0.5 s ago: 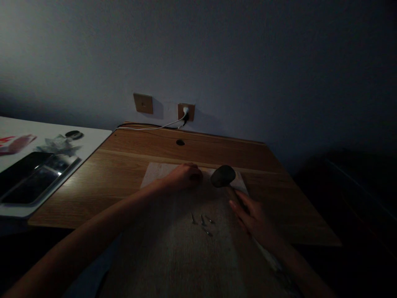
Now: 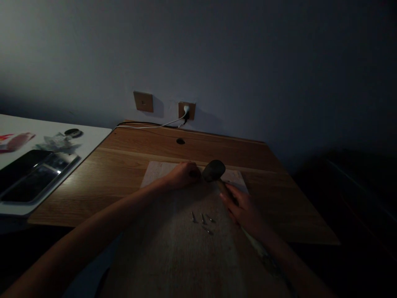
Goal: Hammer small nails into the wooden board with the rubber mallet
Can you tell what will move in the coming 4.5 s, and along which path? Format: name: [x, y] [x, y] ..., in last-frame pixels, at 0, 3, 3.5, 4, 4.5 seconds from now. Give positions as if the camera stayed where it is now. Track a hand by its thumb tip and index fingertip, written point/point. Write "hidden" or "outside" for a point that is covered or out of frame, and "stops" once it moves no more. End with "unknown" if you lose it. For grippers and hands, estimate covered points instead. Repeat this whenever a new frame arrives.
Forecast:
rubber mallet: hidden [234, 201] [234, 202] [220, 197] [219, 196]
small metal nail: [194, 217] [190, 174] stops
left hand: [197, 179]/[199, 179] [187, 177]/[191, 176] stops

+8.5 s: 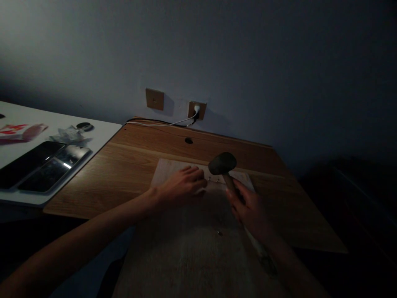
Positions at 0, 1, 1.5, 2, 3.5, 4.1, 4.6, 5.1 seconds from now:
rubber mallet: [238, 197] [238, 202] [236, 202] hidden hidden [227, 199] [224, 200] [212, 199]
small metal nail: [204, 187] [184, 172] stops
small metal nail: [218, 232] [218, 232] [218, 232] [218, 232] [229, 222] [177, 173] stops
left hand: [204, 193]/[204, 188] [183, 175]/[185, 174] [183, 176]/[185, 175] [182, 176]/[184, 175] [223, 241]/[215, 240] [176, 175]/[178, 175] stops

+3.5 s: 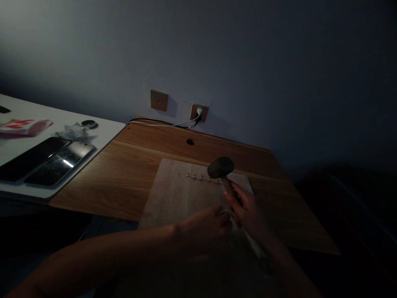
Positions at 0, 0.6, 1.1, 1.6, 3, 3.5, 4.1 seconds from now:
rubber mallet: hidden [227, 199] [224, 199] [212, 198] [226, 212] [224, 227] [217, 214]
small metal nail: [228, 220] [179, 172] [177, 171] [178, 172] [178, 172] [178, 172] [182, 175]
left hand: [223, 239]/[215, 238] [178, 175]/[180, 174] [176, 174]/[178, 173] [176, 175]/[179, 174] [176, 175]/[179, 174] [177, 174]/[178, 174] [160, 214]/[161, 197]

